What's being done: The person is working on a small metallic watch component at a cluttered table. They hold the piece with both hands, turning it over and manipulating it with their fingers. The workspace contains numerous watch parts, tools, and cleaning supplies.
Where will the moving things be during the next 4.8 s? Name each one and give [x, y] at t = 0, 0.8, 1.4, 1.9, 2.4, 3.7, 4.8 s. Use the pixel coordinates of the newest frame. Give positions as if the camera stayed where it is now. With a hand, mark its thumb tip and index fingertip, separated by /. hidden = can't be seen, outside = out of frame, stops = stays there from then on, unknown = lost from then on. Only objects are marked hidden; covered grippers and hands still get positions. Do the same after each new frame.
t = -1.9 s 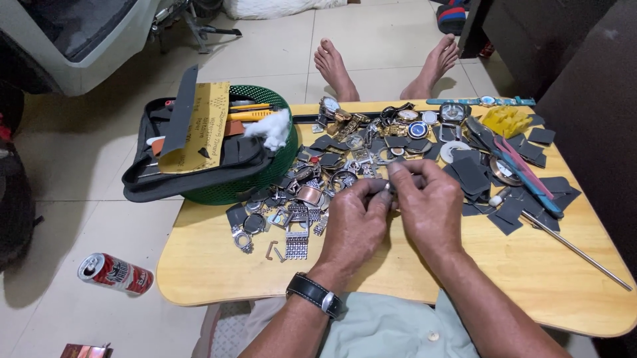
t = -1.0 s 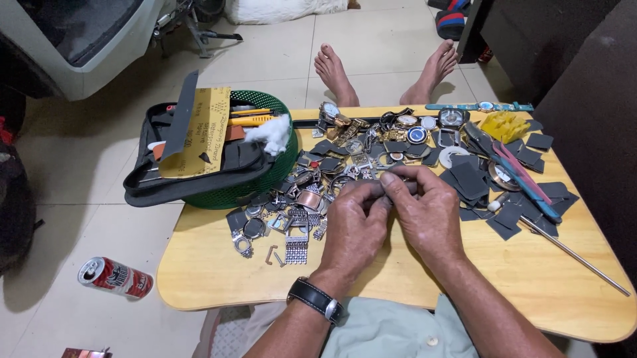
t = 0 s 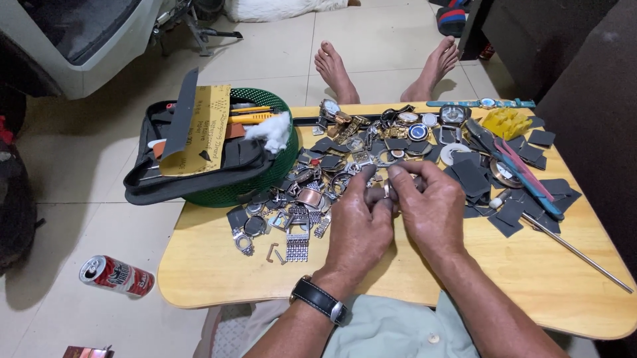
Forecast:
left hand: [384, 206]/[368, 168] [385, 203]/[358, 161] [384, 205]/[360, 163] [386, 207]/[362, 164] [387, 206]/[359, 161] [391, 202]/[386, 180] [388, 197]/[395, 191]
right hand: [396, 171]/[396, 168] [394, 175]/[393, 172] [392, 183]/[396, 180] [392, 180]/[395, 177] [395, 184]/[398, 182] [405, 173]/[403, 171] [393, 172]/[389, 177]

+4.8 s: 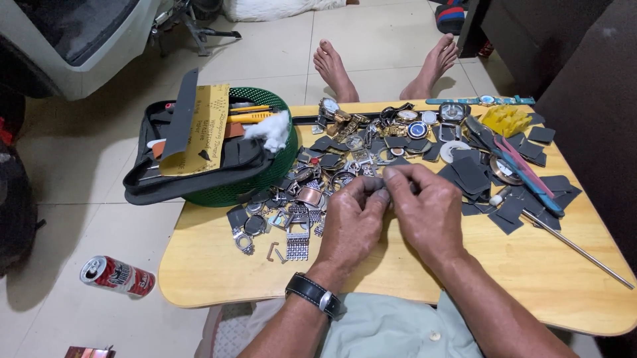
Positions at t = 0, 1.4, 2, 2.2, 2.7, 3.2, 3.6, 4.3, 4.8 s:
right hand: [392, 169]/[388, 174] [407, 166]/[397, 172] [407, 167]/[399, 170] [396, 167]/[387, 173] [400, 168]/[391, 174] [403, 166]/[391, 178] [403, 166]/[395, 170] [401, 167]/[397, 171] [399, 173]/[393, 174]

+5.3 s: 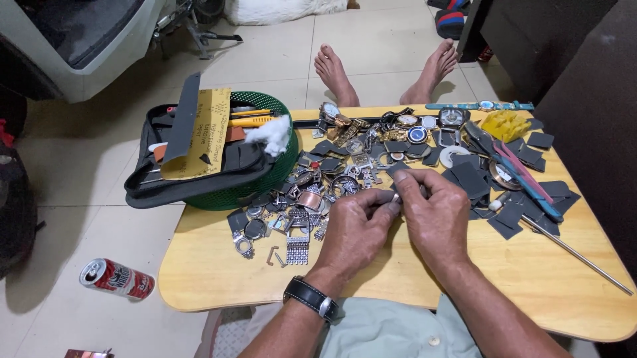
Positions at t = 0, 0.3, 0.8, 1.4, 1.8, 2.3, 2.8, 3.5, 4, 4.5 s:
right hand: [404, 174]/[398, 176] [402, 172]/[398, 175] [400, 172]/[397, 174] [396, 173]/[396, 171] [396, 176]/[394, 173] [397, 176]/[395, 173] [398, 172]/[395, 171] [402, 169]/[398, 169] [395, 171]/[390, 172] [383, 183]/[385, 176]

